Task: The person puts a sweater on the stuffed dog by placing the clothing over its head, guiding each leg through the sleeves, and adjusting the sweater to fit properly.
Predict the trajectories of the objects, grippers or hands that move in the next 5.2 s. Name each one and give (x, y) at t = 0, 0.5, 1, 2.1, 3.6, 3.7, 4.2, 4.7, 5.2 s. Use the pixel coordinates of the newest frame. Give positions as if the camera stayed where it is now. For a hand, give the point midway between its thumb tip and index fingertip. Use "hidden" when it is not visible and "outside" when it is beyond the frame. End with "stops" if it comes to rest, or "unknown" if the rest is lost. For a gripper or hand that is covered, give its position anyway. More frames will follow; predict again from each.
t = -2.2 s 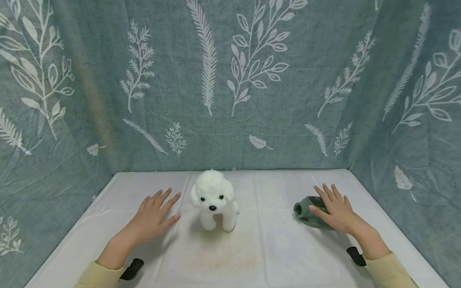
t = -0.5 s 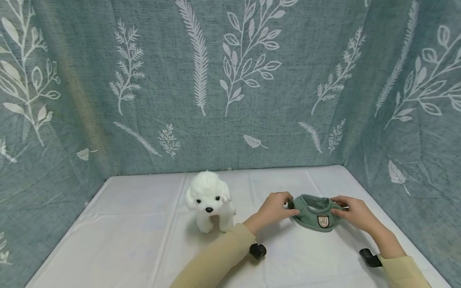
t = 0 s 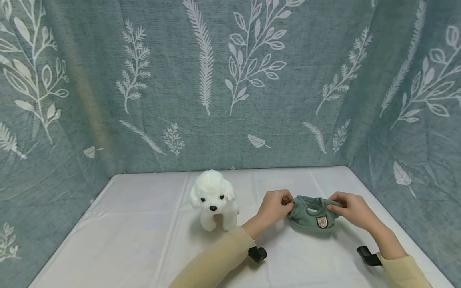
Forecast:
small green sweater with badge: (312, 214) (293, 203) (269, 191) (214, 175) (210, 183) (211, 183) (210, 183) (210, 184) (209, 190)
left hand: (282, 201) (262, 190) (234, 179) (178, 164) (167, 174) (169, 178) (184, 194) (186, 194) (179, 204)
right hand: (314, 204) (298, 191) (279, 177) (229, 163) (233, 173) (234, 177) (220, 194) (219, 195) (220, 201)

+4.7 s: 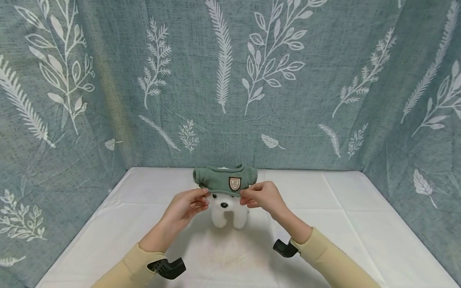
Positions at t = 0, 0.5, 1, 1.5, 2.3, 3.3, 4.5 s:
small green sweater with badge: (225, 181) (224, 187) (225, 197) (226, 199) (226, 200) (226, 203) (228, 206)
left hand: (200, 189) (194, 199) (193, 204) (201, 202) (205, 173) (207, 181) (206, 188)
right hand: (232, 193) (233, 199) (236, 206) (236, 205) (236, 173) (228, 179) (232, 184)

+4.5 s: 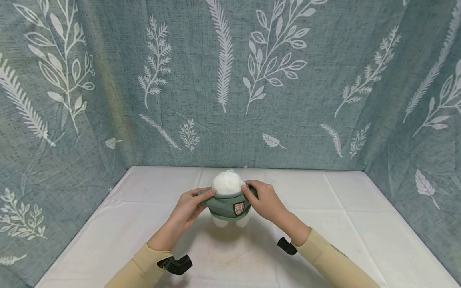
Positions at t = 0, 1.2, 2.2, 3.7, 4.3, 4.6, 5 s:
small green sweater with badge: (228, 206) (228, 203) (229, 204) (229, 219) stops
left hand: (206, 187) (219, 177) stops
right hand: (233, 184) (240, 192) (226, 208) (222, 231) (225, 221) (233, 216) (247, 192)

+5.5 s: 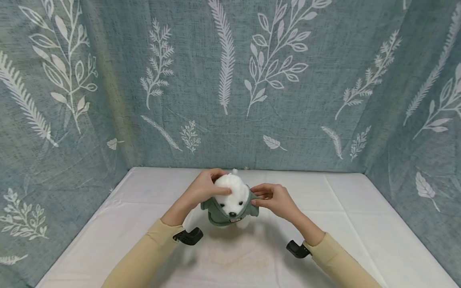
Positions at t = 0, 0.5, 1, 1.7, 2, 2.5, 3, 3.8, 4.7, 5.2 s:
left hand: (223, 182) (222, 183) (223, 185) (227, 182) (226, 180) (213, 182) (205, 197) stops
right hand: (242, 195) (246, 200) (244, 206) (242, 181) (231, 181) (227, 182) (227, 181) (240, 184) (250, 197) (246, 194)

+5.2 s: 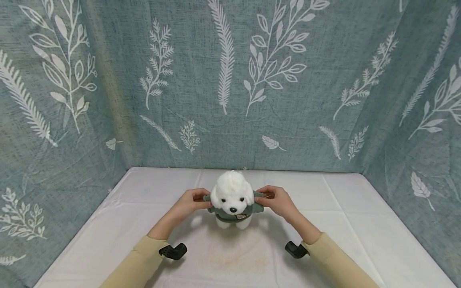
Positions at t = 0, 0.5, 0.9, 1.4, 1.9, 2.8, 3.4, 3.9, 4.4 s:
white stuffed dog: (233, 200) (233, 200) (233, 200) (233, 200) (234, 199) (239, 198) (236, 195) (235, 194) (242, 202)
small green sweater with badge: (233, 216) (234, 216) (234, 216) (234, 216) (234, 215) (240, 209) (238, 203) (236, 200) (239, 199)
left hand: (205, 198) (204, 201) (204, 188) (213, 186) (215, 186) (214, 178) (216, 178) (213, 181) (215, 188)
right hand: (246, 194) (249, 194) (254, 187) (242, 191) (240, 192) (241, 185) (240, 186) (237, 190) (240, 191)

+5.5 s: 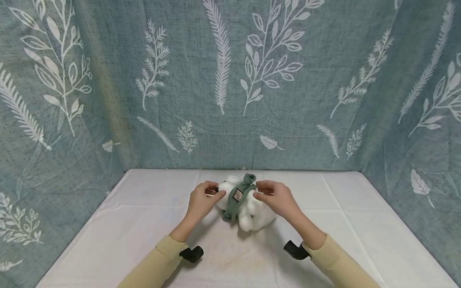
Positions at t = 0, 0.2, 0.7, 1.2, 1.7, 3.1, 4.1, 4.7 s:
small green sweater with badge: (238, 197) (239, 196) (243, 191) (247, 191) (249, 196) (249, 199) (249, 203) (247, 209)
left hand: (214, 187) (215, 184) (235, 194) (241, 197) (247, 208) (237, 207) (238, 210) (229, 207)
right hand: (245, 187) (246, 189) (253, 192) (253, 195) (247, 199) (252, 207) (249, 205) (253, 216)

